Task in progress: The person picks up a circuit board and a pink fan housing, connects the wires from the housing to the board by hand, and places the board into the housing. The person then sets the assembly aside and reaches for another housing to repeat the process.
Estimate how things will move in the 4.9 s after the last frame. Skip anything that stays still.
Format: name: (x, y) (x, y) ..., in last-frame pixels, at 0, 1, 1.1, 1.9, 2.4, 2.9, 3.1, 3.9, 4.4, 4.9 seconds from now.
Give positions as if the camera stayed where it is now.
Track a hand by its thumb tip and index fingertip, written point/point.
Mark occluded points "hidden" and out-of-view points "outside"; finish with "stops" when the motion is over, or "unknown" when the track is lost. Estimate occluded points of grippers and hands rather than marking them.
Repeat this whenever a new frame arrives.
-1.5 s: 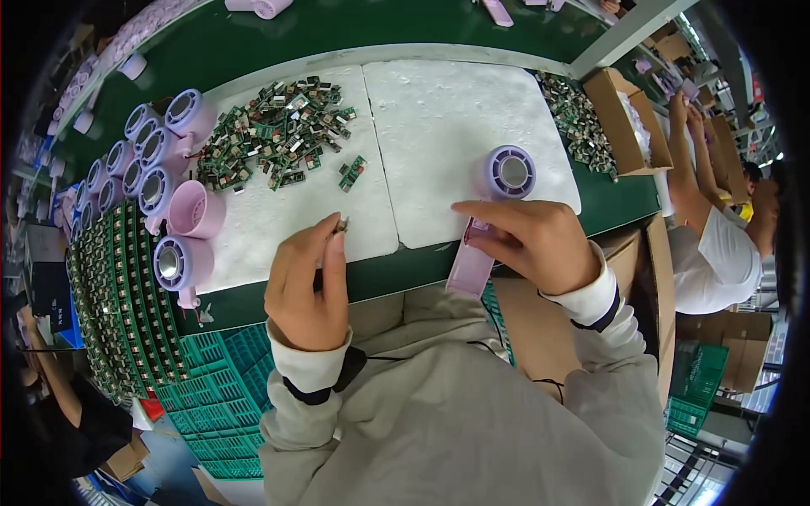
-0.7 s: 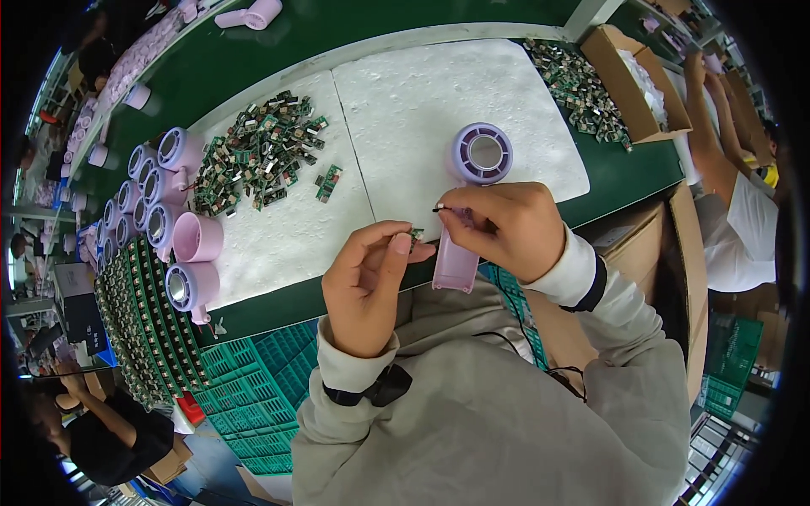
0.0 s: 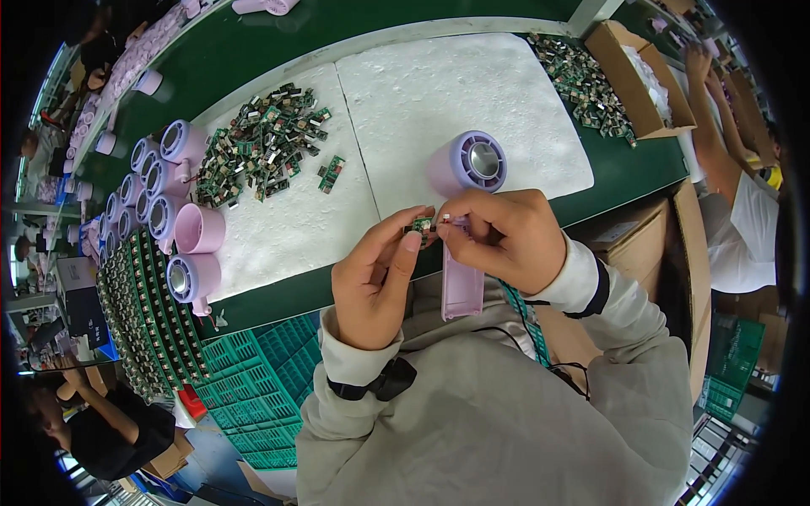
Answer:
pink fan housing with purple ring: (464, 213) (463, 225) (462, 224) (452, 217) (456, 221) (458, 223) (457, 226) (452, 216) (403, 85) outside
small green circuit board: (421, 226) (427, 250) (428, 247) (415, 235) (426, 237) (433, 243) (433, 245) (417, 236) (393, 117) (314, 2)
small green circuit board: (330, 173) (330, 173) (330, 173) (330, 173) (330, 173) (330, 173) (330, 173) (330, 173) (337, 186) (345, 202)
left hand: (415, 243)/(415, 206) (413, 262)/(424, 231) (414, 262)/(426, 231) (407, 247)/(410, 215) (417, 249)/(421, 218) (421, 253)/(426, 219) (421, 255)/(427, 221) (396, 236)/(383, 191) (367, 209)/(355, 174) (373, 220)/(358, 186)
right hand: (451, 234)/(448, 220) (452, 246)/(449, 231) (451, 247)/(448, 232) (450, 236)/(438, 226) (464, 239)/(455, 228) (464, 239)/(457, 231) (463, 241)/(456, 233) (462, 222)/(458, 202) (409, 97)/(403, 75) outside

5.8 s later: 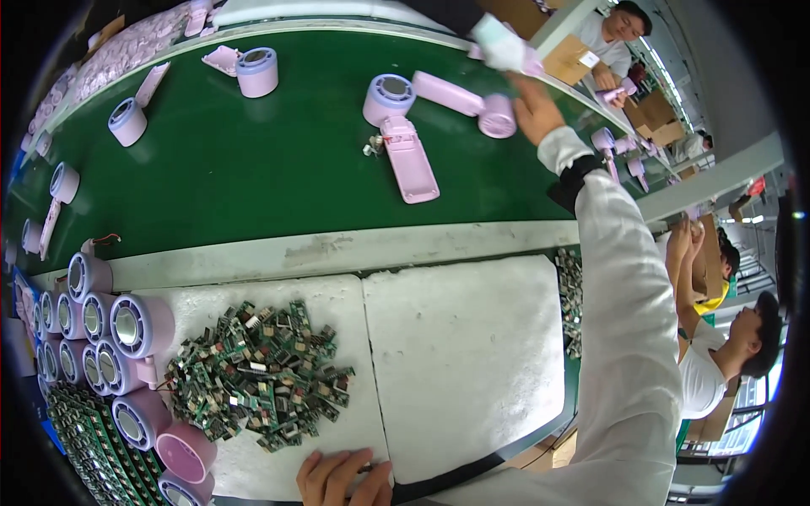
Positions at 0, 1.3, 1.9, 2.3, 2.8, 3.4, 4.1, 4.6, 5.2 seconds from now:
pink fan housing with purple ring: (473, 105) (472, 489) (479, 457) (476, 450) (477, 457) (474, 466) (480, 474) (482, 475) (473, 478)
small green circuit board: (367, 468) (436, 486) (449, 482) (423, 468) (418, 459) (434, 473) (436, 473) (441, 475) (440, 485)
left hand: (382, 477)/(380, 468) (429, 479)/(441, 468) (437, 478)/(450, 466) (417, 472)/(415, 453) (412, 465)/(409, 442) (416, 469)/(420, 469) (426, 475)/(428, 452) (424, 476)/(435, 460) (418, 483)/(435, 470)
right hand: (501, 102)/(505, 76) (451, 453)/(435, 444) (446, 443)/(451, 435) (448, 446)/(450, 441) (448, 451)/(454, 447) (448, 465)/(453, 463) (452, 466)/(458, 462) stops

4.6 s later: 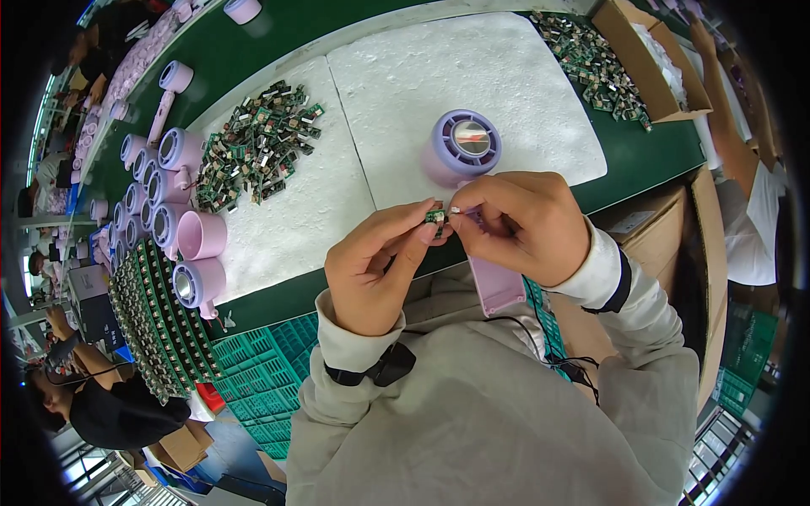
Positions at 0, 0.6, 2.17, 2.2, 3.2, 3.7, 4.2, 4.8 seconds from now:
pink fan housing with purple ring: (477, 202) (462, 207) (463, 199) (461, 200) (469, 200) (469, 202) (442, 210) (434, 132)
small green circuit board: (435, 219) (430, 231) (428, 215) (428, 216) (448, 227) (447, 221) (425, 222) (396, 146)
left hand: (426, 236)/(429, 203) (420, 247)/(428, 214) (424, 232)/(425, 198) (423, 231)/(425, 198) (433, 244)/(441, 215) (435, 244)/(442, 216) (443, 239)/(446, 205) (281, 212)/(259, 185)
right hand: (468, 226)/(461, 207) (467, 232)/(458, 216) (468, 225)/(453, 205) (467, 224)/(453, 205) (486, 227)/(477, 218) (474, 235)/(466, 224) (478, 218)/(476, 207) (461, 132)/(457, 116)

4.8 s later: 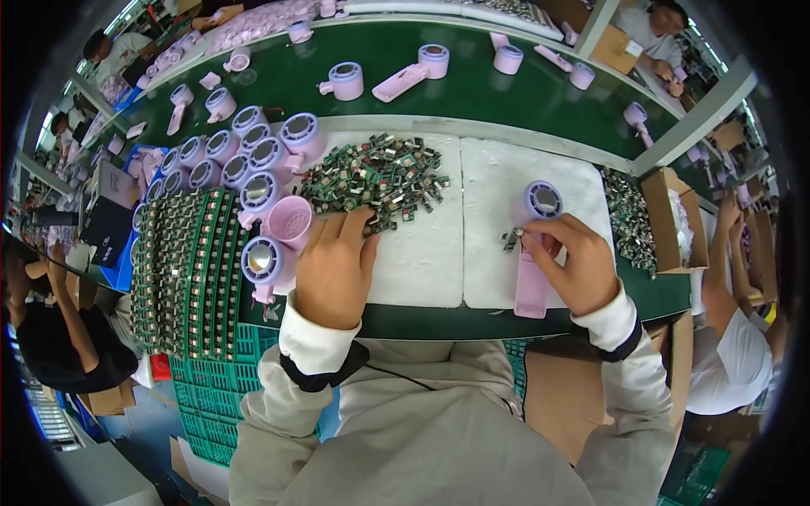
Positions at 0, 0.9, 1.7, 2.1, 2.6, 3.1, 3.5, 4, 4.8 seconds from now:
pink fan housing with purple ring: (538, 240) (518, 77) stops
small green circuit board: (511, 239) (506, 84) (506, 84) (506, 84) (506, 84) hidden hidden hidden hidden
pink fan housing with purple ring: (568, 68) (568, 68) (607, 95) (612, 107) (524, 268) (526, 270) (528, 271) (526, 276) (528, 282)
small green circuit board: hidden (428, 291) (394, 306) (397, 277) (437, 297) (508, 343) (499, 342) (498, 343) (482, 286)
left hand: (371, 241)/(367, 210) (415, 306)/(414, 283) (383, 323)/(402, 312) (400, 301)/(397, 281) (437, 304)/(441, 278) (495, 351)/(515, 330) (492, 353)/(511, 329) (490, 353)/(507, 330) (473, 296)/(485, 269)
right hand: (535, 244)/(535, 231) (513, 87)/(513, 75) (609, 99)/(632, 112) (629, 136)/(640, 120) (558, 270)/(552, 225) (518, 300)/(507, 285) (513, 297)/(504, 284) (502, 292)/(502, 276) (503, 301)/(503, 287)

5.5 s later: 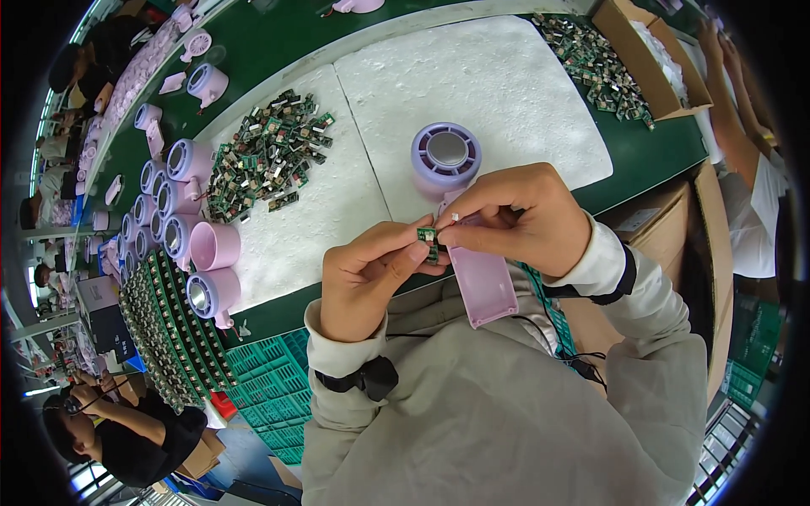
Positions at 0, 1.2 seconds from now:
small green circuit board: (428, 243) (421, 225)
right hand: (455, 239)/(447, 222) (453, 245)/(437, 236)

